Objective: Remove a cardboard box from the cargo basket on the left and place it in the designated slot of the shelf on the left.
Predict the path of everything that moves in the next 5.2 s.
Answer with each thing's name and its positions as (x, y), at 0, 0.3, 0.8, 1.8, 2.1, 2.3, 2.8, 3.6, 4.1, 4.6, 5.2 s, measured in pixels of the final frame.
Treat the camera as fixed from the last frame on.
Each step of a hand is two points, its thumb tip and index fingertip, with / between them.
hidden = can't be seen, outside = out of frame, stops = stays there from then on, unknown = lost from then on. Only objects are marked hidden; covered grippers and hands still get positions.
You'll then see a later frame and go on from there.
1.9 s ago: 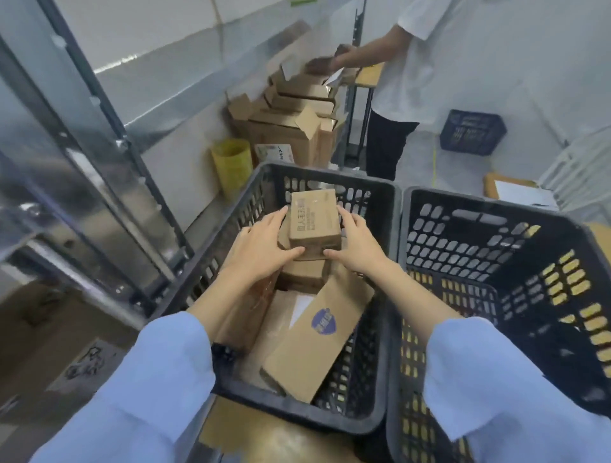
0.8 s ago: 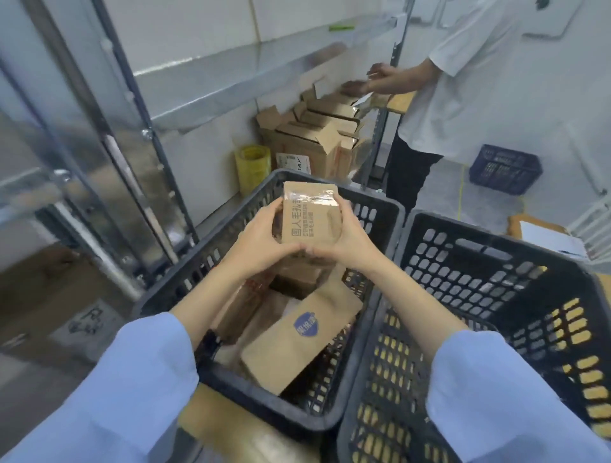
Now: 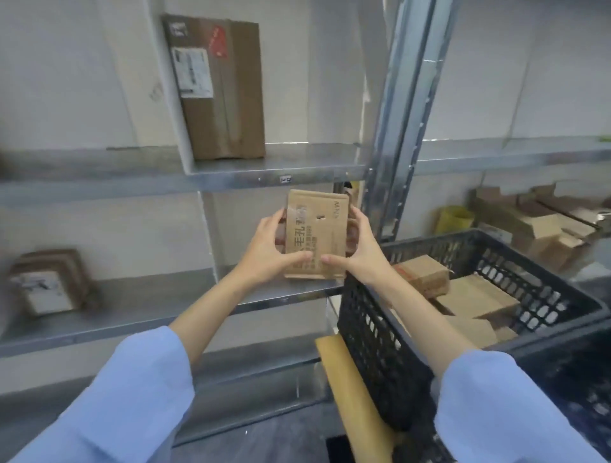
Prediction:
small cardboard box labeled 1-2: (316, 234) (210, 237) (43, 251) outside outside outside outside outside outside outside outside
left hand: (314, 253)/(288, 206) (211, 264)/(175, 215) (36, 295)/outside outside unknown
right hand: (320, 258)/(347, 207) (213, 261)/(243, 201) (83, 262)/(97, 240) outside outside outside outside outside outside outside outside

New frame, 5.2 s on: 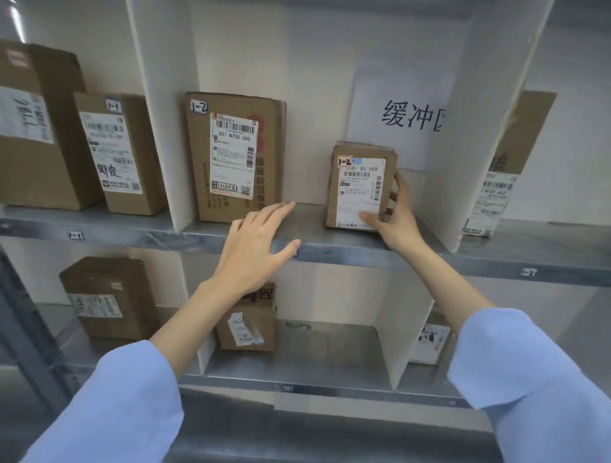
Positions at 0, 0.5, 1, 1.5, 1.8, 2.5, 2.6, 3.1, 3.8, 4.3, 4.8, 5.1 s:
left hand: (298, 238)/(293, 200) (328, 270)/(329, 228) (573, 361)/(565, 301) outside outside outside outside outside outside outside outside outside
right hand: (363, 214)/(395, 174) (388, 243)/(408, 215) outside outside outside outside outside outside outside outside outside outside

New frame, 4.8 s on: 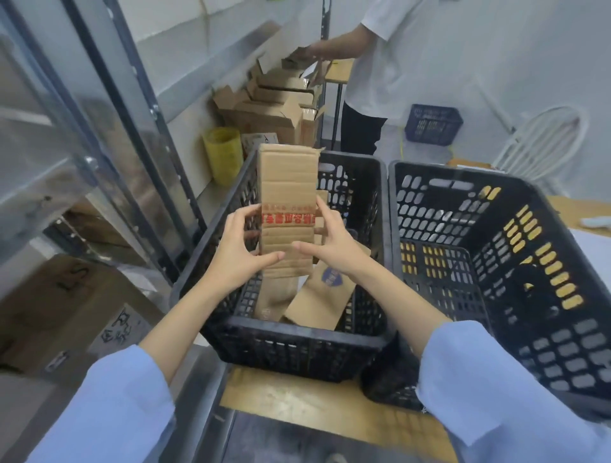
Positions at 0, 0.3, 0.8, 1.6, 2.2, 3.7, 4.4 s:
long cardboard box with red-printed tape: (288, 210) (284, 211) (310, 247) outside hidden hidden hidden
left hand: (285, 252)/(264, 206) (286, 253)/(250, 190) (328, 315)/(248, 247) outside unknown
right hand: (285, 243)/(311, 193) (291, 243)/(309, 196) (327, 292)/(329, 237) outside/(303, 388) outside unknown

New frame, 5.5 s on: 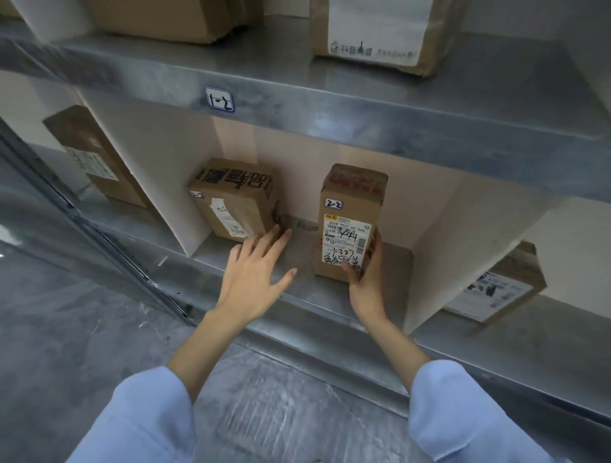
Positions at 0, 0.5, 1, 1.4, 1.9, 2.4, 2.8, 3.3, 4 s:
left hand: (293, 267)/(285, 233) (284, 276)/(278, 236) (282, 373)/(289, 286) outside/(564, 417) unknown
right hand: (343, 261)/(374, 224) (347, 270)/(384, 240) (370, 344)/(404, 303) outside unknown

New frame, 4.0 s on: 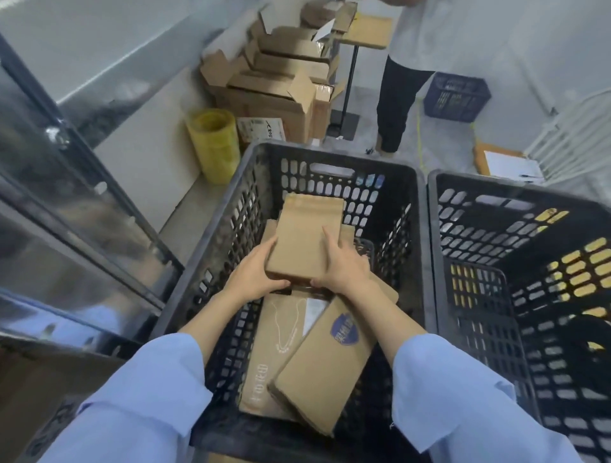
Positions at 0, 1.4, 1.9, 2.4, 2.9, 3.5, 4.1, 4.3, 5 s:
wide cardboard box labeled 2-3: (305, 239) (317, 201) (332, 287) outside hidden hidden hidden hidden hidden
left hand: (290, 283)/(274, 233) (295, 271)/(258, 200) (327, 377)/(236, 285) unknown
right hand: (311, 282)/(328, 223) (324, 277)/(387, 192) (357, 330)/(395, 235) outside/(409, 396) unknown

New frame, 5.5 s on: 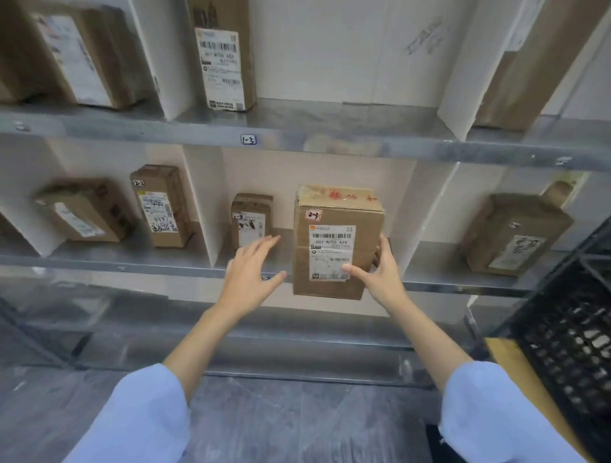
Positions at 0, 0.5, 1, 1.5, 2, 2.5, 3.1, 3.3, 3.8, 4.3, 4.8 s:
wide cardboard box labeled 2-3: (336, 242) (327, 219) (330, 219) (326, 222) (326, 222) (326, 222) hidden hidden hidden hidden hidden
left hand: (286, 268)/(277, 234) (279, 243)/(269, 225) (288, 243)/(278, 224) (309, 257)/(303, 228) (404, 294)/(400, 250) outside outside outside outside outside outside
right hand: (341, 268)/(367, 232) (331, 242)/(351, 211) (333, 242)/(355, 216) (361, 258)/(377, 239) (460, 312)/(488, 280) outside outside outside outside outside outside

